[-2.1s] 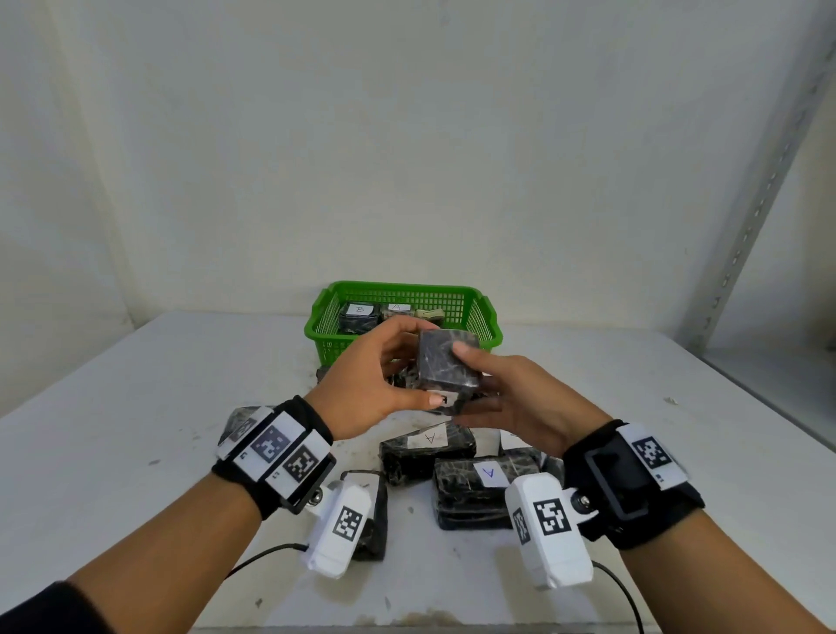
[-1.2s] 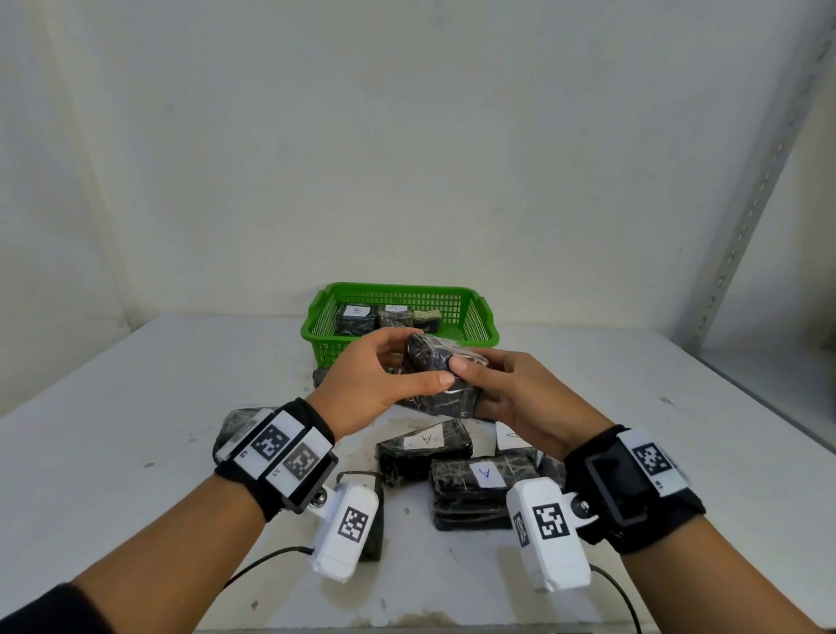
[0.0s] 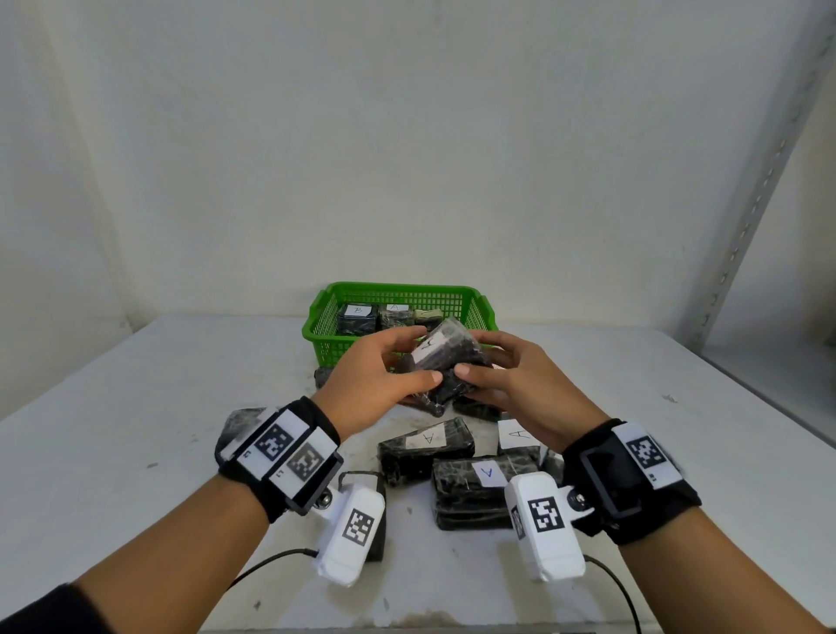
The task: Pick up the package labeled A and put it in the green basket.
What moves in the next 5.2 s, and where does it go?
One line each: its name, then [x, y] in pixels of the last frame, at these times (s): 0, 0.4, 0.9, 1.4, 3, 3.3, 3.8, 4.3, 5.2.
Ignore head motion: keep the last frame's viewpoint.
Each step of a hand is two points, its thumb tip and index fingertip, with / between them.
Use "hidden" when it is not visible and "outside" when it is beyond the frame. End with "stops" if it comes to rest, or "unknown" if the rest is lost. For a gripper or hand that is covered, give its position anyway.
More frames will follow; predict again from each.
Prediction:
small black wrapped package labeled A: [447, 358] [435, 357] [423, 357] [399, 319] [347, 325] stops
left hand: [438, 377]/[431, 328] [441, 389]/[432, 322] [412, 338]/[416, 344] [383, 269]/[387, 298] [332, 304]/[326, 306] unknown
right hand: [456, 370]/[460, 339] [453, 347]/[455, 346] [443, 349]/[437, 361] [404, 314]/[403, 324] [350, 322]/[361, 330] [349, 320]/[358, 327] [341, 320]/[354, 326] [359, 267]/[375, 262] [410, 376]/[430, 308]

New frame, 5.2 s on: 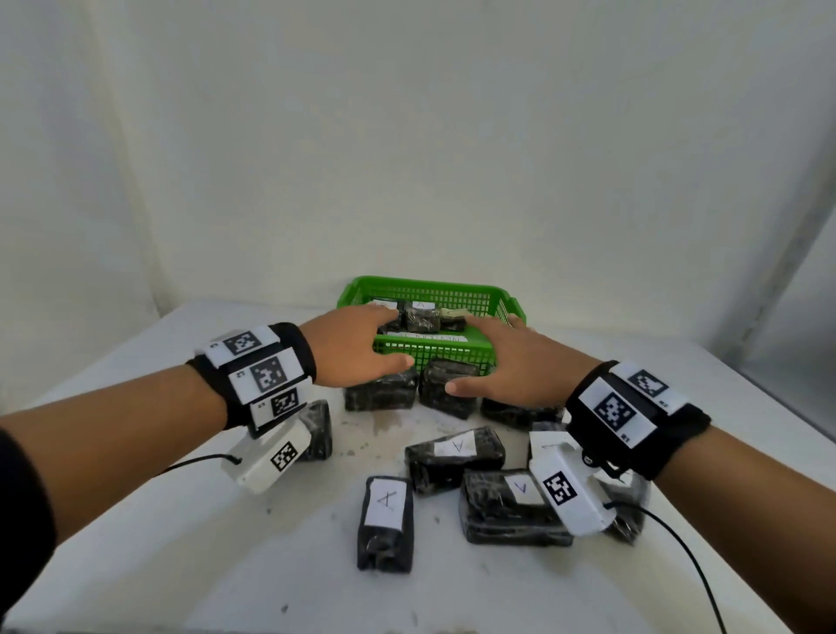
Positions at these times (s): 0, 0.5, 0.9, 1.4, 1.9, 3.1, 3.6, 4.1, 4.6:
long flat black wrapped package labeled A: [455, 457] [455, 457] [460, 452] [462, 401] [480, 407] [493, 409] [484, 407] [487, 399] [497, 407]
left hand: [414, 357]/[399, 307] [455, 451]/[433, 394] [441, 468]/[437, 455] [447, 413]/[448, 386] [468, 418]/[467, 395] [474, 410]/[477, 402] [456, 406]/[466, 389] [465, 424]/[472, 370] [474, 405]/[473, 393]
right hand: [446, 384]/[466, 312] [481, 468]/[477, 390] [475, 459]/[466, 419] [476, 408]/[477, 377] [488, 407]/[494, 385] [491, 411]/[501, 397] [504, 417]/[506, 393] [503, 389]/[500, 392] [500, 398]/[507, 385]

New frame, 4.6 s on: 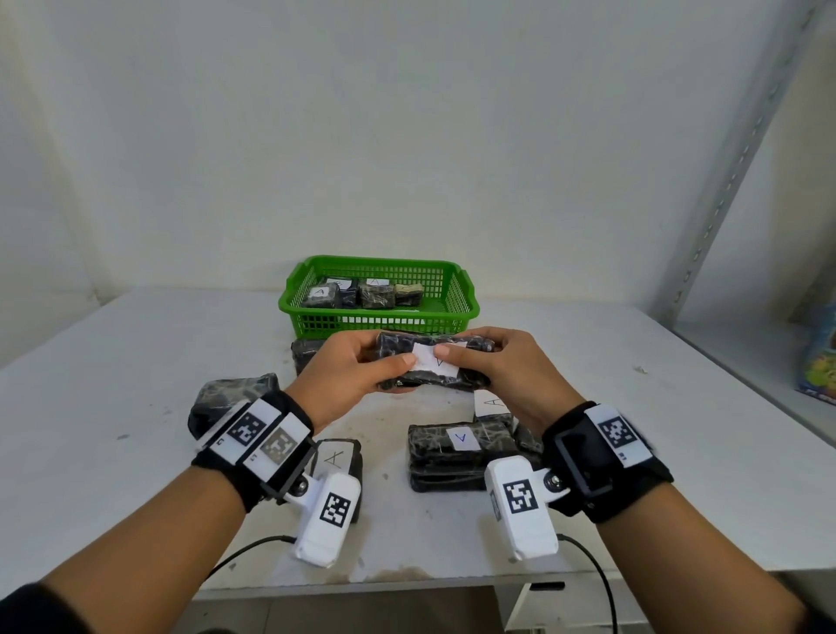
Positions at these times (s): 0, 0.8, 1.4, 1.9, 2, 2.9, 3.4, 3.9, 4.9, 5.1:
long flat black wrapped package labeled A: [432, 361] [430, 361] [426, 361] [430, 379] [426, 371] [423, 366] [434, 373] [428, 363] [426, 336] [419, 350]
left hand: [412, 361]/[413, 352] [415, 364]/[414, 346] [423, 361]/[423, 342] [418, 382]/[424, 362] [417, 374]/[422, 355] [417, 393]/[417, 341] [421, 370]/[426, 357] [404, 366]/[411, 351] [425, 365]/[414, 321] [414, 352]/[427, 349]
right hand: [434, 352]/[445, 343] [439, 359]/[449, 336] [446, 358]/[440, 353] [434, 369]/[438, 357] [436, 371]/[436, 357] [443, 355]/[435, 359] [438, 358]/[445, 349] [453, 353]/[450, 343] [431, 325]/[414, 335] [421, 334]/[416, 344]

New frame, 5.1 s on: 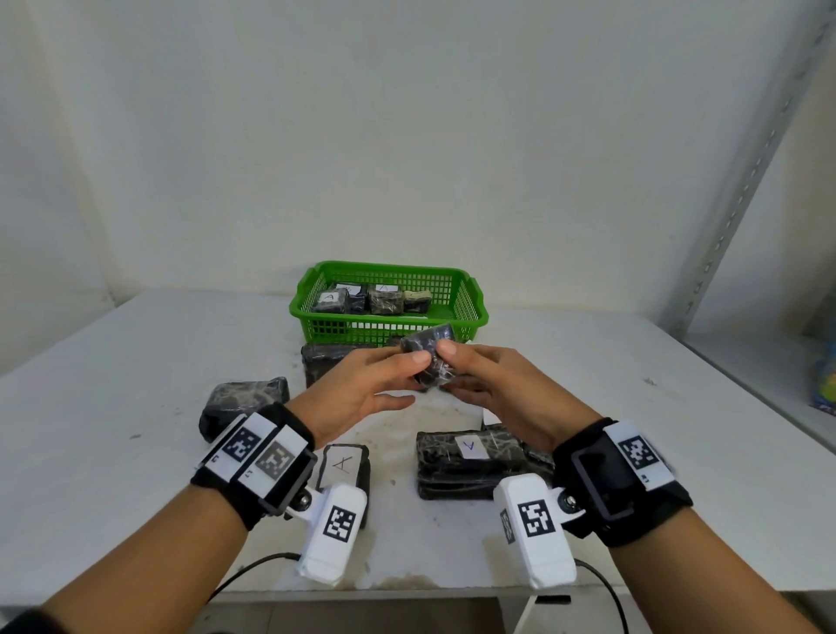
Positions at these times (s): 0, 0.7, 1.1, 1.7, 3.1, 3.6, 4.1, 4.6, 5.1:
long flat black wrapped package labeled A: [430, 357] [432, 366] [438, 373] [431, 357] [434, 365] [427, 363] [437, 352] [413, 295] [392, 291]
left hand: [425, 359]/[438, 356] [430, 377]/[442, 356] [445, 400]/[418, 314] [431, 367]/[432, 313] [437, 365]/[449, 363] [440, 333]/[436, 372] [419, 342]/[419, 347] [352, 252]/[346, 267] [322, 271]/[318, 270]
right hand: [433, 342]/[427, 351] [438, 361]/[437, 338] [440, 368]/[434, 360] [451, 323]/[428, 351] [445, 363]/[441, 348] [426, 365]/[436, 340] [453, 324]/[454, 325] [424, 277]/[426, 297] [398, 285]/[408, 286]

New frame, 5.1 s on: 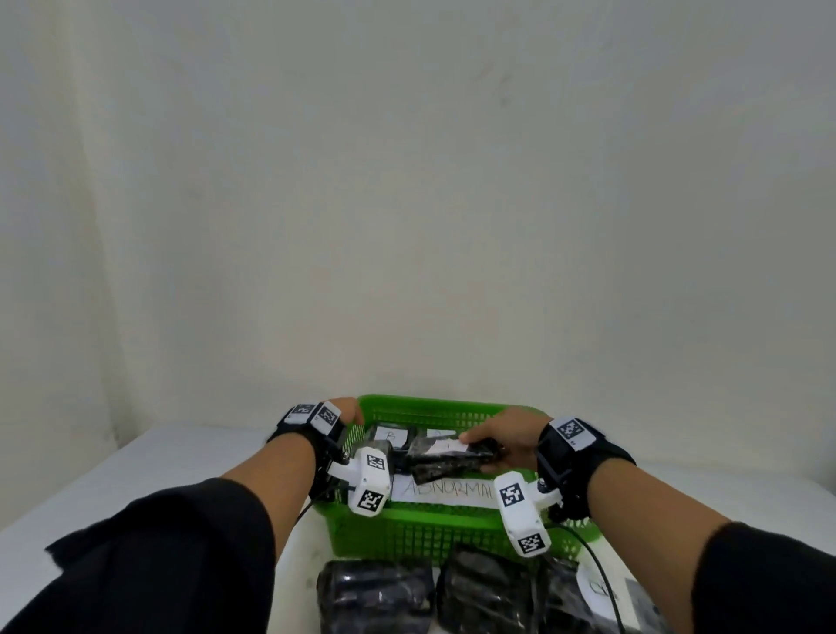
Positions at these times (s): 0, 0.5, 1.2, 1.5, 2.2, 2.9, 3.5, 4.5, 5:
long flat black wrapped package labeled A: [452, 457] [435, 464] [431, 469] [433, 471] [436, 473] [437, 482] [435, 471] stops
left hand: [359, 418]/[353, 412] [351, 448]/[341, 440] [349, 449]/[339, 439] [348, 449]/[336, 444] [347, 445]/[338, 439] [353, 448]/[339, 435] [348, 447]/[339, 439] [345, 443]/[339, 436] [360, 436]/[347, 436]
right hand: [459, 447]/[473, 448] [445, 443]/[468, 448] [438, 463]/[451, 460] [438, 465]/[462, 462] [451, 443]/[470, 446] [469, 473]/[464, 467] [460, 472]/[458, 467] [452, 469]/[463, 464] [466, 402]/[476, 396]

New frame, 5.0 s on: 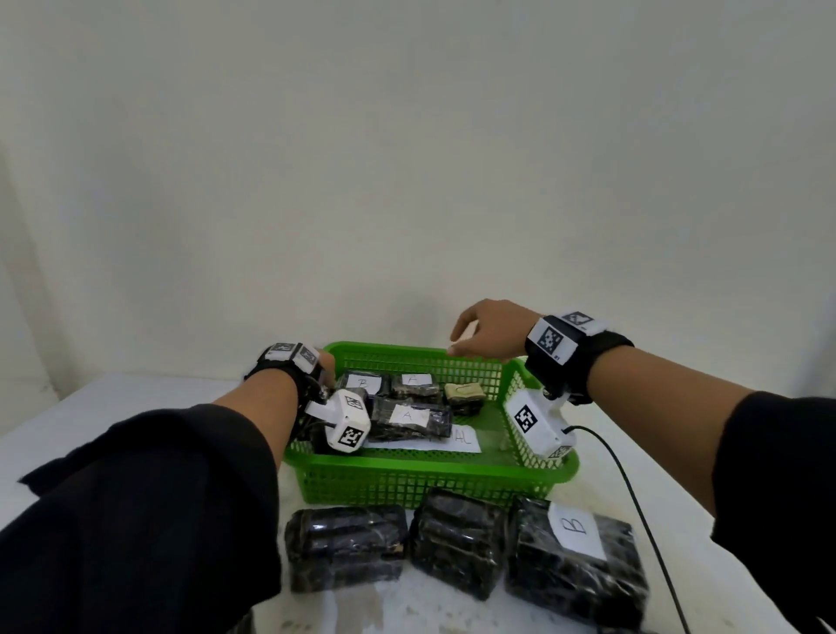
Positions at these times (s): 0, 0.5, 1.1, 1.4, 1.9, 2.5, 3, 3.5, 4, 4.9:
left hand: [332, 385]/[318, 385] [386, 290]/[359, 266] [275, 546]/[270, 445] outside/[174, 551] outside/[164, 624] outside/[391, 609] outside outside outside outside
right hand: [445, 349]/[455, 342] [456, 382]/[471, 322] outside/[347, 461] outside/[247, 558] outside/[223, 611] outside/[447, 573] outside outside outside outside

